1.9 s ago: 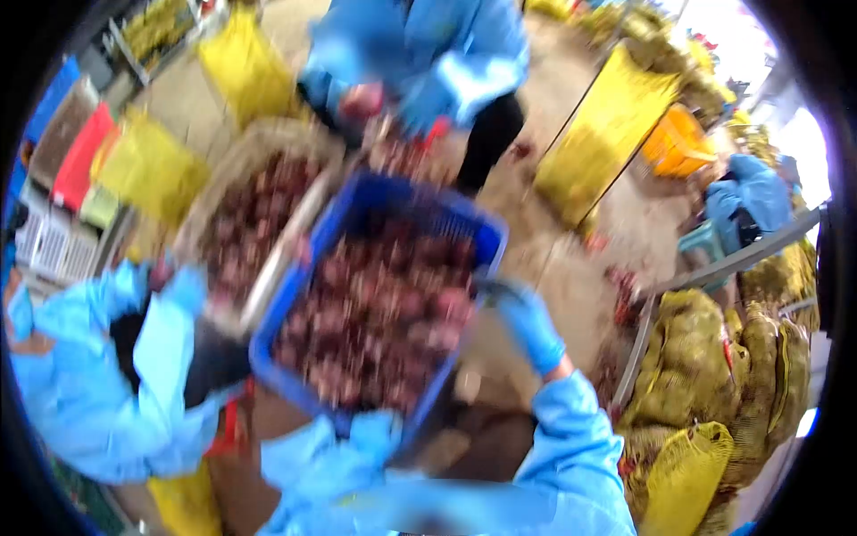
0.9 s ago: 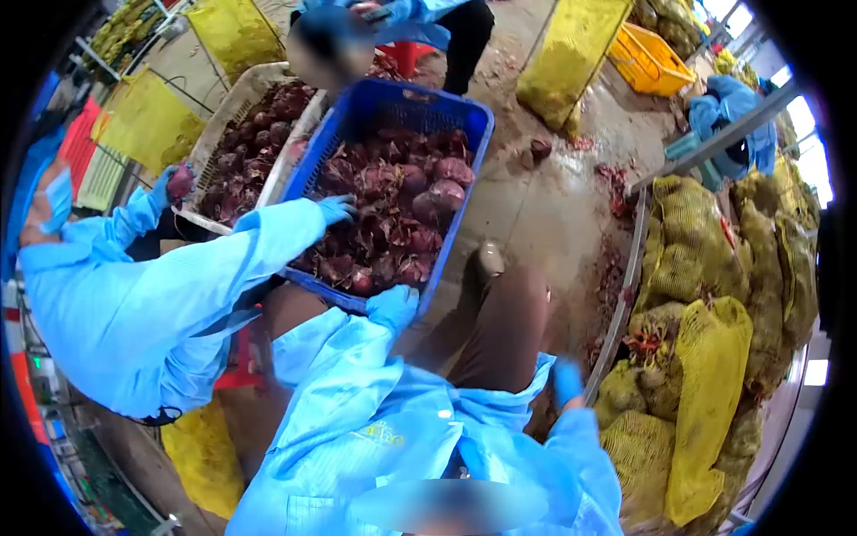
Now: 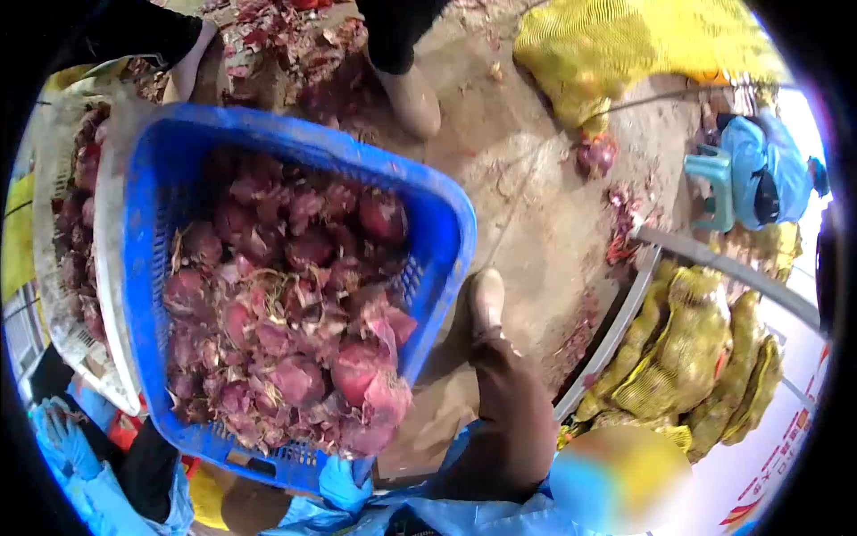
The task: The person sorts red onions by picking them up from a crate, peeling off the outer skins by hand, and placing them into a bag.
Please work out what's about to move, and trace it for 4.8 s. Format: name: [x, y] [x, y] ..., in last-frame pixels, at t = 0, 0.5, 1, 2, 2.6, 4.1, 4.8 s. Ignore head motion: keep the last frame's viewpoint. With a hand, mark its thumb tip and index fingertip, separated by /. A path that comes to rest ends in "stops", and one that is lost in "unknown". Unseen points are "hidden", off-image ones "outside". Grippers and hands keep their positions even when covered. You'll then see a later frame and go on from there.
left hand: [368, 477]/[347, 455] [372, 459]/[357, 458] [383, 421]/[366, 424] [390, 407]/[352, 406] [404, 398]/[359, 394] unknown
right hand: [496, 448]/[497, 441] [547, 337]/[547, 321] unknown

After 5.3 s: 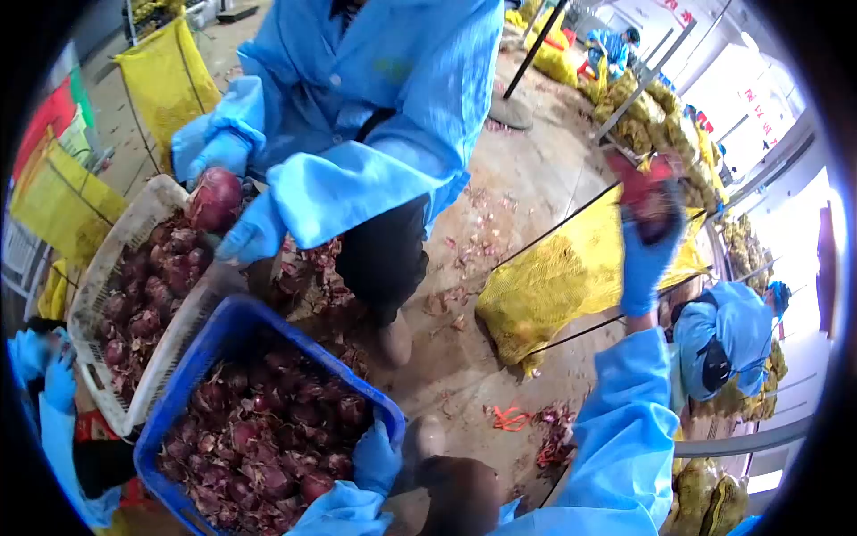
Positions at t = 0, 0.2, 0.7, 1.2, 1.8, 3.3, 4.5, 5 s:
red onion: [649, 198] [699, 197] hidden hidden hidden hidden hidden hidden
large red onion with loose skin: hidden hidden [304, 528] [299, 528] outside outside outside [655, 337]
red onion: hidden hidden hidden hidden [313, 489] outside outside [630, 395]
left hand: [394, 439]/[378, 412] [393, 433]/[374, 408] [277, 528]/[256, 514] [309, 528]/[275, 513] outside outside outside [254, 529]/[253, 510]
right hand: [620, 213]/[657, 194] [697, 205]/[713, 199] [452, 503]/[434, 496] [332, 517]/[300, 485] [322, 486]/[307, 459] [360, 531]/[330, 535] outside [643, 374]/[637, 364]

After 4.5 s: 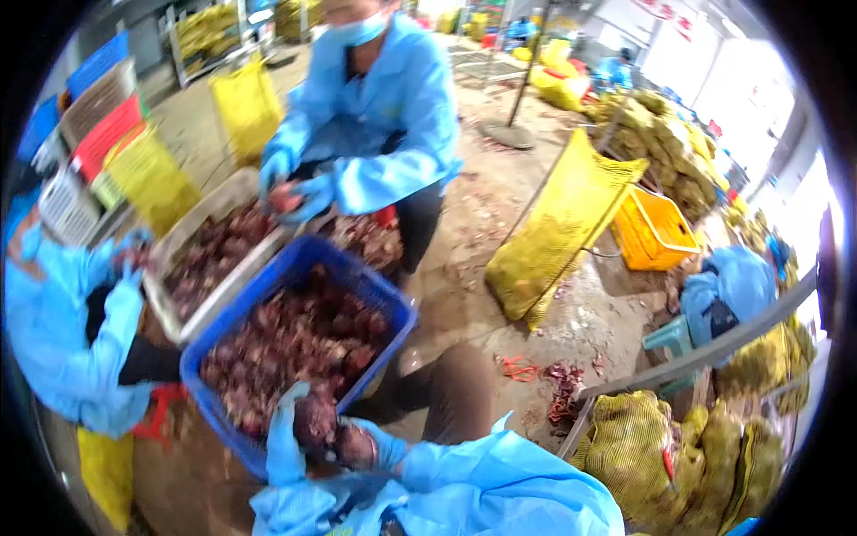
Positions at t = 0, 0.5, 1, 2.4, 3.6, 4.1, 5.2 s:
large red onion with loose skin: [316, 418] [543, 183] [617, 153] hidden hidden hidden hidden
red onion: [354, 445] [549, 232] hidden hidden hidden hidden hidden
red onion: hidden hidden hidden [326, 385] [317, 433] [313, 440] [315, 441]
red onion: hidden hidden hidden hidden [267, 423] [274, 423] [287, 413]
left hand: [284, 401]/[301, 386] [275, 402]/[279, 394] [238, 417]/[241, 409] [298, 416]/[292, 417] [240, 418]/[251, 400] [243, 409]/[247, 394] [304, 440]/[275, 416]
right hand: [338, 426]/[322, 423] [552, 215]/[542, 206] [635, 153]/[619, 151] [333, 363]/[320, 362] [308, 420]/[291, 414] [299, 442]/[285, 431] [303, 405]/[286, 409]

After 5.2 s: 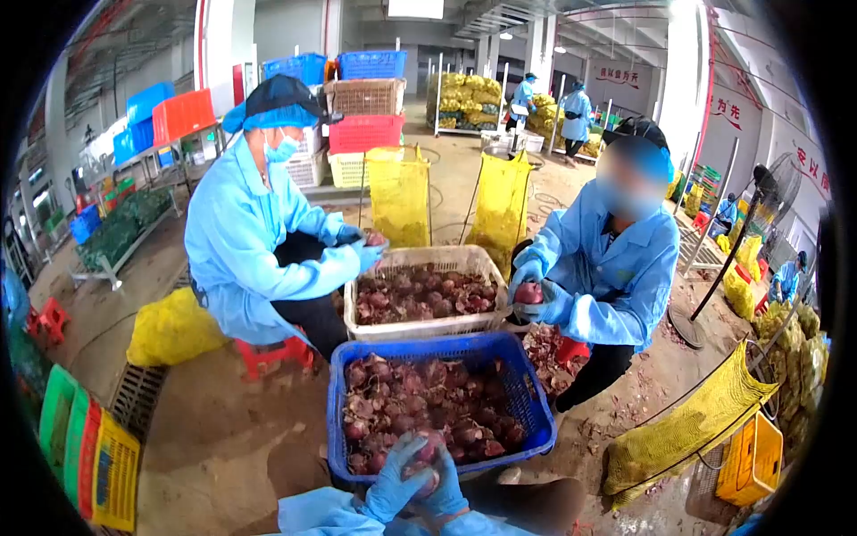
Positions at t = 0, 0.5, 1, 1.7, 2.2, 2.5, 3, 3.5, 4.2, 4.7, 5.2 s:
red onion: [422, 480] [428, 483] [425, 490] [639, 424] hidden hidden hidden hidden hidden hidden hidden
red onion: [427, 446] [434, 448] [432, 464] [655, 403] hidden hidden hidden hidden hidden hidden hidden
red onion: hidden hidden hidden hidden hidden hidden hidden [463, 426] [388, 443] [391, 444] [390, 456]
left hand: [429, 473]/[424, 442] [412, 464]/[403, 443] [438, 490]/[426, 460] [445, 464]/[435, 445] [397, 457]/[385, 440] [378, 459]/[369, 453] [395, 455]/[390, 451] [396, 454]/[390, 451] [373, 426]/[397, 425] [380, 438]/[390, 435] [378, 438]/[391, 436]
right hand: [441, 449]/[421, 443] [459, 454]/[428, 446] [446, 472]/[425, 465] [666, 414]/[661, 399] [778, 368]/[776, 366] [675, 410]/[681, 393] [471, 453]/[469, 432] [453, 439]/[471, 410] [412, 439]/[415, 413] [399, 436]/[394, 425] [453, 439]/[447, 428]

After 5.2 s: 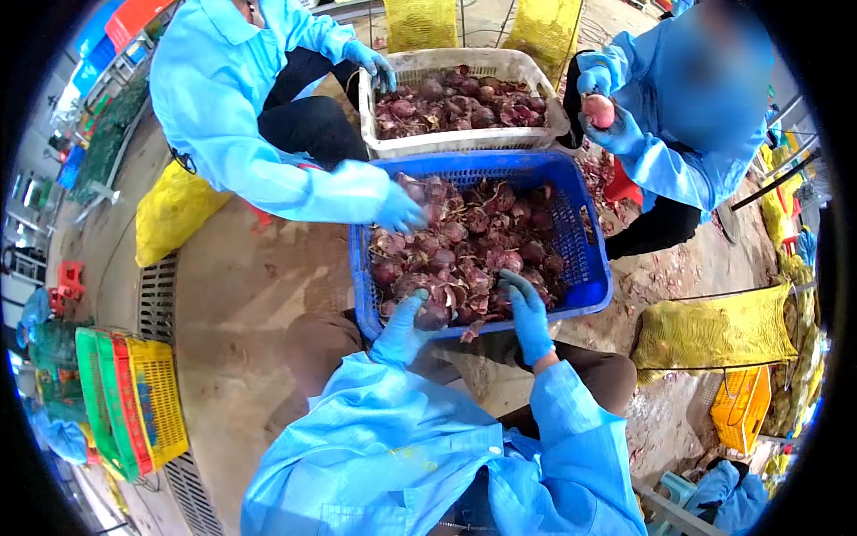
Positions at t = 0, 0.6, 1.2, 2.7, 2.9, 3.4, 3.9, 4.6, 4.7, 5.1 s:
red onion: [431, 314] [458, 321] [441, 308] hidden hidden hidden hidden hidden hidden hidden
red onion: hidden hidden hidden [418, 312] [418, 307] [423, 300] [420, 293] [406, 313] [401, 312] [393, 310]
red onion with papery skin: hidden hidden hidden hidden [530, 293] [525, 286] [507, 277] [449, 289] [443, 291] [430, 290]
left hand: [417, 292]/[432, 286] [450, 309]/[462, 303] [445, 318]/[438, 285] [405, 311]/[396, 301] [431, 320]/[409, 311] [432, 305]/[421, 291] [394, 275]/[428, 275] [398, 298]/[426, 281] [392, 297]/[420, 279] [384, 291]/[413, 274]
right hand: [507, 290]/[500, 275] [439, 349]/[473, 289] [426, 341]/[457, 279] [538, 304]/[546, 286] [524, 308]/[543, 281] [517, 300]/[535, 274] [504, 294]/[520, 259] [477, 285]/[480, 248] [473, 286]/[474, 248] [450, 296]/[448, 265]

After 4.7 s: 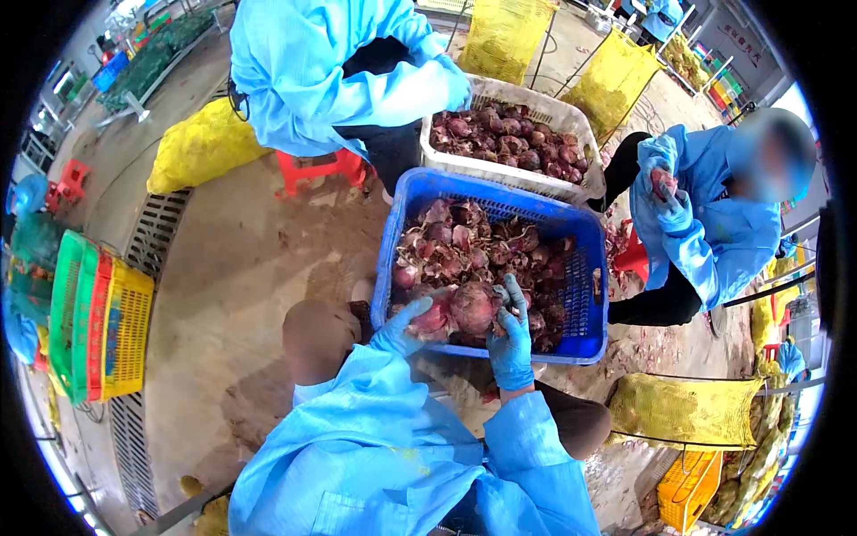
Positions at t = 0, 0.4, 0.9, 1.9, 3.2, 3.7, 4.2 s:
red onion with papery skin: [473, 308] [462, 304] [476, 320] [543, 153] hidden hidden hidden
dark red onion: hidden hidden hidden hidden hidden [503, 326] [478, 299]
left hand: [424, 301]/[452, 292] [417, 293]/[445, 285] [435, 308]/[459, 301] [403, 289]/[425, 290] [420, 304]/[421, 297] [420, 310]/[419, 283] [433, 300]/[423, 279]
right hand: [503, 311]/[510, 278] [482, 315]/[485, 286] [505, 319]/[493, 300] [582, 207]/[563, 195] [686, 381]/[685, 366] [501, 342]/[508, 322] [474, 305]/[488, 284]

